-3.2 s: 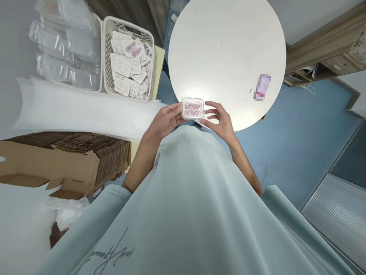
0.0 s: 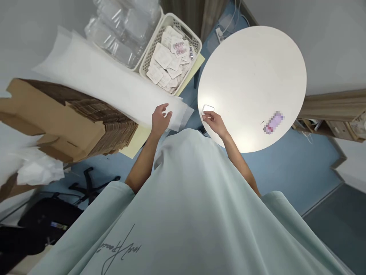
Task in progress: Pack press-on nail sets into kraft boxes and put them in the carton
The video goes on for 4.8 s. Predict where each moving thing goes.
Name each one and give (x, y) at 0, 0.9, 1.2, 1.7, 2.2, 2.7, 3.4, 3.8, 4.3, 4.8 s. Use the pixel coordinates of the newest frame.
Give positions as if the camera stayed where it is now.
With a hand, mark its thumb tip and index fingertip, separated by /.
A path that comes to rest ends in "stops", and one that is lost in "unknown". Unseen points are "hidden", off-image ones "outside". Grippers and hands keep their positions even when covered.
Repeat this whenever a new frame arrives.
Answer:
clear plastic case of pink press-on nails: (208, 110) (208, 110) (208, 110) (208, 110) (208, 110) (208, 110) (208, 110) (209, 111) (208, 112) (218, 118)
white foam wrapping sheet: (114, 84) (106, 83) (106, 82) (140, 103) (220, 122) (251, 123) (231, 109) (241, 100) (240, 102) (240, 104)
left hand: (172, 112)/(169, 105) (150, 113)/(154, 110) (155, 116)/(157, 115) (188, 129)/(188, 132) (228, 137)/(228, 142) (241, 133)/(245, 125) (215, 119)/(214, 115) (205, 118)/(210, 114) (203, 119)/(207, 113) (212, 123)/(216, 113)
right hand: (201, 116)/(201, 113) (170, 116)/(173, 114) (167, 112)/(172, 109) (189, 114)/(200, 121) (249, 128)/(246, 132) (278, 132)/(268, 128) (235, 125)/(237, 131) (238, 120)/(241, 125) (236, 131)/(238, 130) (235, 138)/(234, 138)

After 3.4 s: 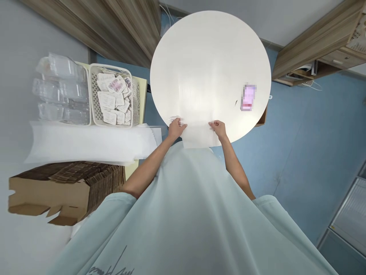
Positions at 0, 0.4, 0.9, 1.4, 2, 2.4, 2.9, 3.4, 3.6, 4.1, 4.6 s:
clear plastic case of pink press-on nails: (174, 119) (177, 121) (177, 122) (189, 122) (199, 125) (196, 125) (196, 128) stops
white foam wrapping sheet: (197, 107) (202, 93) (204, 95) (206, 97) (205, 96) (200, 93) (198, 92) (201, 92) (199, 92) stops
left hand: (186, 125)/(184, 121) (177, 128)/(180, 122) (177, 130)/(178, 122) (187, 129)/(186, 118) (195, 131)/(199, 121) (196, 128)/(194, 119) (190, 127)/(193, 123) (193, 123)/(195, 125) (193, 123)/(194, 126) stops
right hand: (207, 121)/(213, 125) (211, 113)/(216, 116) (216, 123)/(218, 122) (219, 130)/(219, 130) (213, 130)/(212, 131) (200, 129)/(199, 131) (196, 130)/(194, 132) (195, 129)/(194, 131) (193, 129)/(193, 131) (205, 125)/(206, 125) (201, 126)/(203, 127)

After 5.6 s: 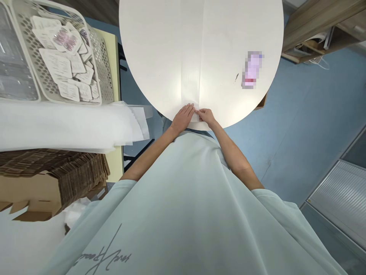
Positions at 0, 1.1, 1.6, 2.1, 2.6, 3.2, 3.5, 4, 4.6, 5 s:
white foam wrapping sheet: (191, 63) (186, 72) (185, 73) (185, 77) (186, 86) (185, 81) (184, 80) (185, 92) (184, 87) (184, 84)
left hand: (190, 116)/(196, 108) (186, 105)/(184, 106) (184, 100)/(180, 97) (190, 105)/(190, 96) (189, 119)/(188, 111) (186, 103)/(181, 102) (188, 101)/(190, 94) (192, 123)/(189, 111) (183, 104)/(180, 105) (188, 102)/(188, 95)
right hand: (193, 109)/(198, 114) (194, 103)/(195, 104) (193, 98)/(194, 97) (192, 109)/(187, 98) (191, 119)/(191, 110) (191, 100)/(194, 99) (190, 103)/(187, 96) (192, 121)/(189, 111) (192, 99)/(193, 99) (190, 104)/(187, 94)

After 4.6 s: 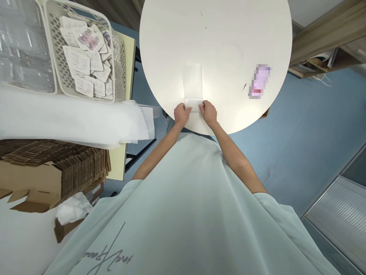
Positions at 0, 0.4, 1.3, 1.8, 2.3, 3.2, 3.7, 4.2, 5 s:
white foam wrapping sheet: (193, 92) (193, 89) (194, 98) (195, 99) (194, 108) (188, 98) (173, 83) (158, 75) (159, 75)
left hand: (190, 107)/(187, 108) (195, 106)/(196, 100) (192, 106)/(187, 105) (196, 111)/(197, 102) (192, 114)/(193, 107) (189, 106)/(182, 104) (167, 93)/(169, 85) (160, 90)/(162, 84) (119, 147)/(122, 142)
right hand: (199, 104)/(200, 104) (197, 109)/(195, 99) (197, 101)/(200, 100) (195, 111)/(194, 101) (195, 115)/(194, 109) (194, 105)/(195, 98) (175, 93)/(179, 89) (166, 92)/(168, 85) (161, 123)/(161, 121)

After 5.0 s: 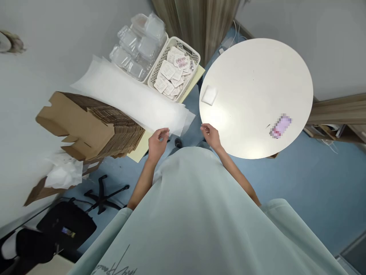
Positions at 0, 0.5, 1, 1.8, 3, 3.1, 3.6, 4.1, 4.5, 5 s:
brown kraft folding box: (77, 126) (77, 126) (77, 125) (72, 128) (244, 117) (242, 120) (238, 121) (237, 121) (235, 121) (234, 122)
left hand: (168, 133)/(169, 130) (111, 143)/(109, 137) (108, 139)/(114, 139) (55, 150)/(67, 139) (228, 133)/(236, 135) (228, 134)/(235, 135) (219, 134)/(226, 134) (214, 132)/(220, 127) (213, 131)/(218, 128) (214, 129)/(218, 117)
right hand: (202, 128)/(200, 126) (139, 135)/(147, 131) (115, 149)/(116, 144) (129, 147)/(125, 137) (255, 134)/(254, 133) (252, 135)/(251, 135) (246, 140)/(244, 138) (242, 124)/(251, 118) (235, 123)/(247, 116) (223, 142)/(238, 124)

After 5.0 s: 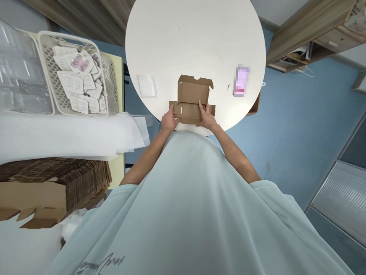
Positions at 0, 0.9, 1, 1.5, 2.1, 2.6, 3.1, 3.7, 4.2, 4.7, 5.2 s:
left hand: (177, 119)/(174, 104) (174, 111)/(173, 103) (173, 112)/(171, 107) (185, 115)/(181, 111) (179, 115)/(178, 115) (178, 115)/(177, 114) (178, 116)/(178, 114) (178, 117)/(178, 116) (179, 119)/(179, 118) (179, 117)/(179, 118) (150, 92)/(140, 87)
right hand: (192, 127)/(198, 101) (196, 120)/(198, 100) (196, 120)/(198, 100) (196, 121)/(198, 99) (193, 124)/(197, 100) (191, 124)/(197, 100) (212, 117)/(212, 117) (200, 115)/(201, 117) (202, 117)/(203, 118) (201, 115)/(202, 117) (206, 114)/(206, 119)

